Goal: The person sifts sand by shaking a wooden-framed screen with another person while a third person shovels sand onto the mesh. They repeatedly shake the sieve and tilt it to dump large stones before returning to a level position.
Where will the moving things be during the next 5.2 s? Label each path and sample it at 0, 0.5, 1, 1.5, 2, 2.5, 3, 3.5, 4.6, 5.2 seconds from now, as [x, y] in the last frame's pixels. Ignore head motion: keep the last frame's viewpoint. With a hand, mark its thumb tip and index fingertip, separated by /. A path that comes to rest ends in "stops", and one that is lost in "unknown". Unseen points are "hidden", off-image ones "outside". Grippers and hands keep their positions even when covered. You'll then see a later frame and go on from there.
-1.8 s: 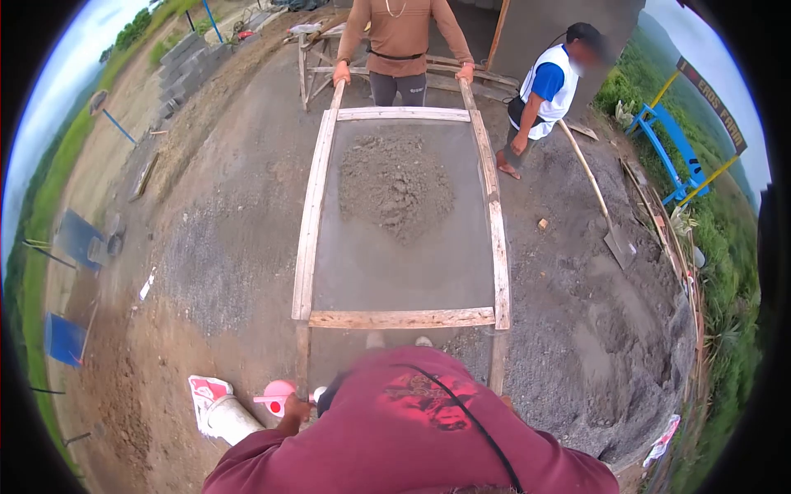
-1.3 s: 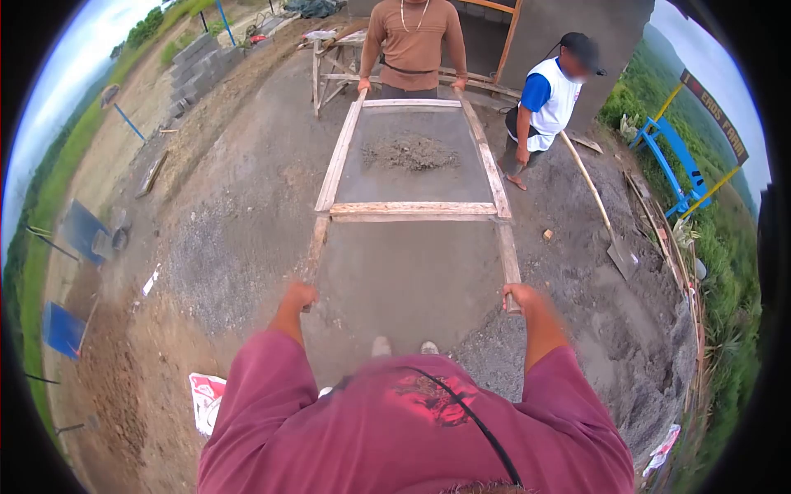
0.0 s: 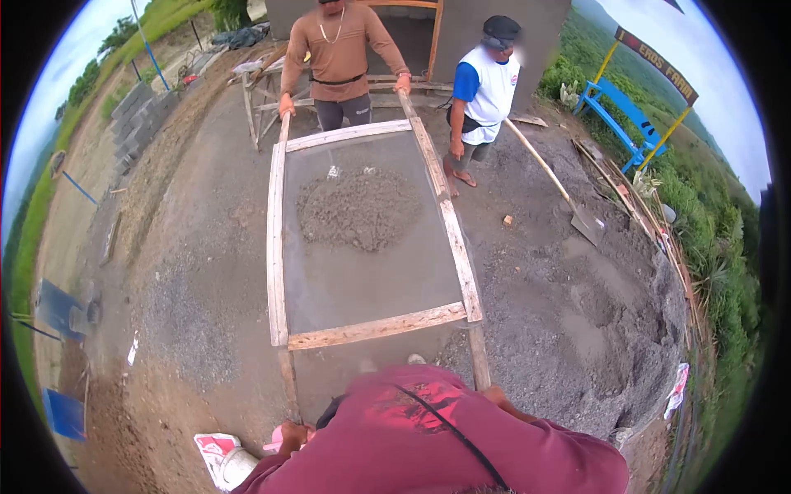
wooden-framed mesh sieve: [365, 225] [381, 171] [369, 210] [363, 210] [349, 194] [360, 235] [341, 179] [360, 235] [366, 214] [369, 205]
left hand: [306, 425]/[295, 423] [295, 344]/[292, 345] [313, 398]/[304, 398] [311, 401]/[304, 401] [290, 362]/[287, 363] [312, 437]/[303, 429] [276, 338]/[271, 340] [312, 437]/[299, 432] [317, 412]/[305, 408] [318, 395]/[304, 391]
right hand: [475, 393]/[484, 393] [479, 296]/[479, 299] [479, 356]/[483, 355] [484, 355]/[486, 357] [474, 320]/[475, 321] [478, 394]/[483, 394] [462, 297]/[463, 299] [478, 400]/[487, 402] [483, 370]/[487, 370] [488, 350]/[490, 352]

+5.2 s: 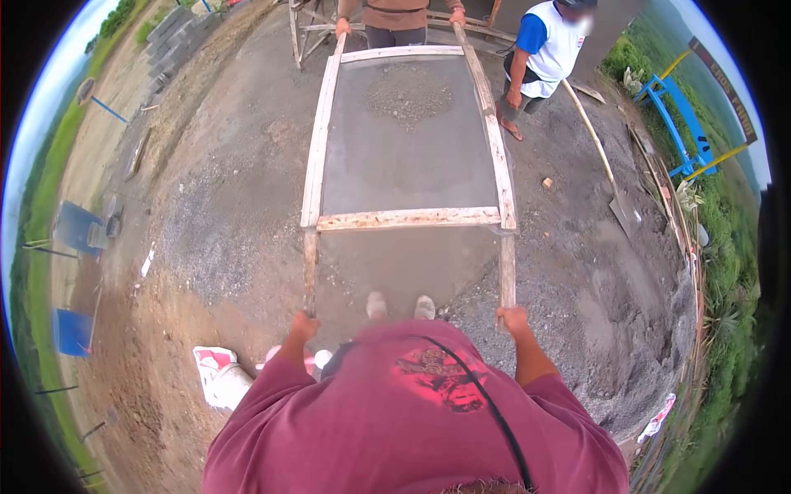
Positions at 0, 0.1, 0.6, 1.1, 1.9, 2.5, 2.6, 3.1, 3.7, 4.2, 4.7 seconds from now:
wooden-framed mesh sieve: [405, 130] [408, 149] [389, 95] [398, 164] [380, 148] [362, 80] [370, 81] [414, 153] [419, 131] [416, 136] [420, 155]
left hand: [316, 321]/[303, 314] [319, 356]/[305, 347] [292, 254]/[289, 255] [310, 371]/[297, 364] [292, 337]/[283, 331] [272, 229]/[270, 231] [280, 238]/[276, 240] [328, 355]/[319, 351] [331, 318]/[319, 314] [322, 318]/[316, 317] [327, 357]/[316, 353]
right hand: [499, 311]/[501, 313] [496, 345]/[500, 348] [506, 243]/[506, 246] [486, 371]/[491, 373] [465, 343]/[470, 348] [478, 222]/[480, 224] [484, 227]/[486, 230] [502, 343]/[505, 346] [515, 301]/[516, 303] [505, 302]/[506, 303] [504, 343]/[508, 344]

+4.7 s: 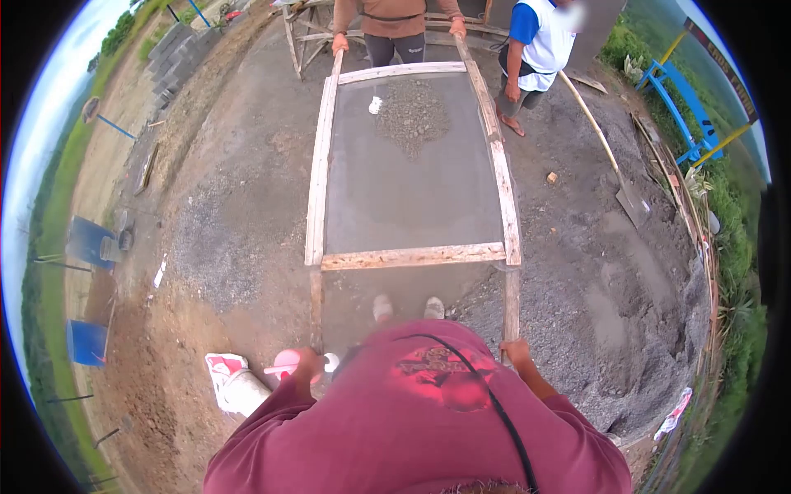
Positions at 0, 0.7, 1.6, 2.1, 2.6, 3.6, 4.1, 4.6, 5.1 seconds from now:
wooden-framed mesh sieve: [409, 156] [403, 106] [347, 147] [227, 158] [303, 150] [410, 141] [395, 137] [393, 134] [415, 131]
left hand: [326, 358]/[317, 355] [310, 277]/[302, 276] [330, 311]/[329, 307] [227, 307]/[226, 303] [280, 315]/[275, 315] [316, 308]/[302, 305] [301, 299]/[289, 295] [300, 293]/[286, 287] [315, 296]/[302, 293]
right hand: [503, 342]/[508, 343] [505, 259]/[505, 262] [496, 305]/[501, 303] [326, 305]/[335, 300] [433, 321]/[439, 315] [497, 306]/[496, 307] [479, 306]/[479, 309] [473, 299]/[476, 302] [496, 294]/[497, 297]

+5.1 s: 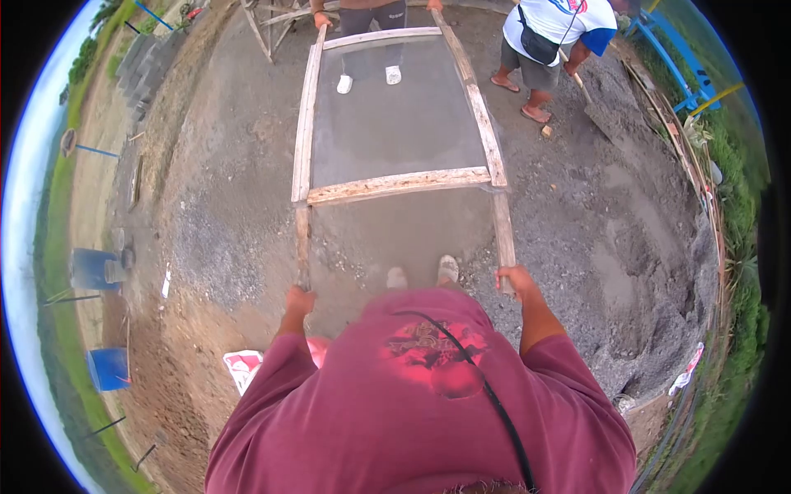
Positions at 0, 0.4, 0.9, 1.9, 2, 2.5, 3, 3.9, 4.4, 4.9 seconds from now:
wooden-framed mesh sieve: [392, 107] [397, 103] [390, 105] [372, 109] [371, 110] [374, 145] [333, 88] [324, 81] [379, 138] [372, 104]
left hand: [314, 294]/[300, 292] [324, 291]/[310, 289] [317, 292]/[304, 291] [303, 292]/[290, 291] [303, 295]/[290, 293] [323, 359]/[315, 353] [286, 263]/[283, 263] [271, 255]/[269, 257] [331, 359]/[321, 356] [317, 296]/[313, 297]
right hand: [498, 272]/[499, 275] [508, 264]/[508, 266] [501, 269]/[501, 271] [487, 271]/[486, 272] [486, 273]/[486, 274] [496, 334]/[498, 333] [486, 217]/[488, 219] [478, 214]/[480, 215] [506, 325]/[509, 327] [513, 254]/[513, 256]

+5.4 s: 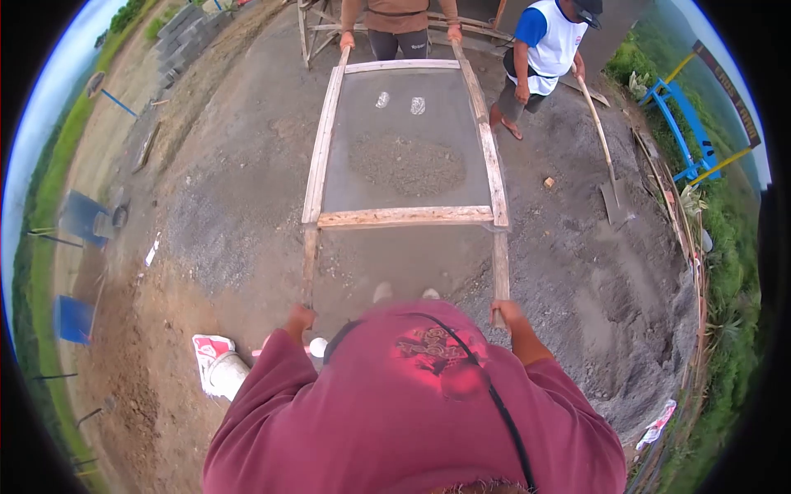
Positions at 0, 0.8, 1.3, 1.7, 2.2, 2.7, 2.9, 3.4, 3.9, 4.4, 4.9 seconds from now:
wooden-framed mesh sieve: [403, 137] [393, 148] [390, 108] [393, 142] [384, 106] [389, 122] [383, 85] [396, 151] [389, 96] [391, 138] [388, 127]
left hand: [313, 315]/[307, 316] [306, 340]/[299, 337] [302, 272]/[295, 272] [302, 328]/[292, 326] [293, 268]/[285, 268] [297, 290]/[290, 289] [288, 228]/[282, 230] [307, 349]/[296, 342] [296, 249]/[289, 250] [300, 319]/[289, 313] [302, 303]/[290, 298]
right hand: [495, 306]/[494, 309] [482, 339]/[487, 343] [490, 261]/[491, 264] [479, 335]/[484, 335] [480, 262]/[481, 267] [477, 288]/[478, 293] [489, 216]/[490, 220] [484, 349]/[493, 351] [492, 238]/[493, 239] [479, 317]/[480, 322] [482, 297]/[482, 299]

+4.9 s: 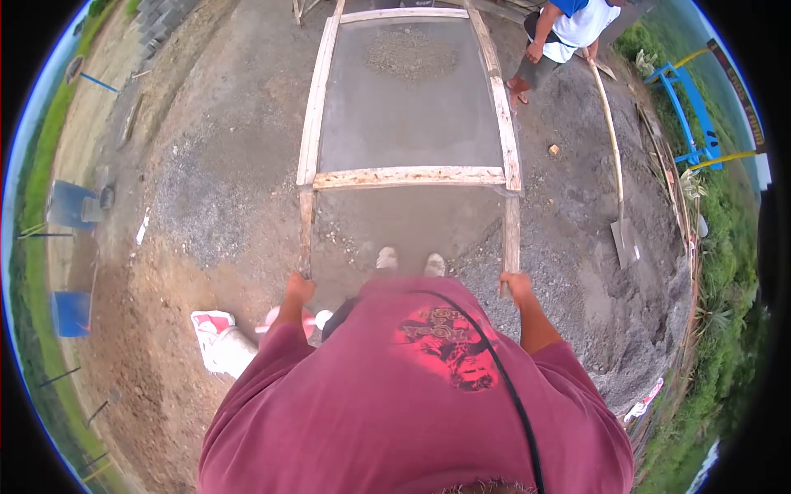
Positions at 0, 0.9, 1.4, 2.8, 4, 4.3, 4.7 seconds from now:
wooden-framed mesh sieve: [407, 91] [412, 97] [415, 80] [418, 110] [404, 79] [426, 49] [437, 120]
left hand: [312, 283]/[298, 277] [316, 290]/[302, 284] [307, 256]/[299, 253] [319, 323]/[308, 310] [304, 264]/[294, 260] [317, 215]/[305, 214] [344, 334]/[329, 324]
right hand: [503, 276]/[502, 278] [506, 282]/[506, 286] [511, 250]/[511, 252] [502, 309]/[503, 313] [494, 259]/[494, 262] [523, 204]/[523, 206] [520, 321]/[522, 322]

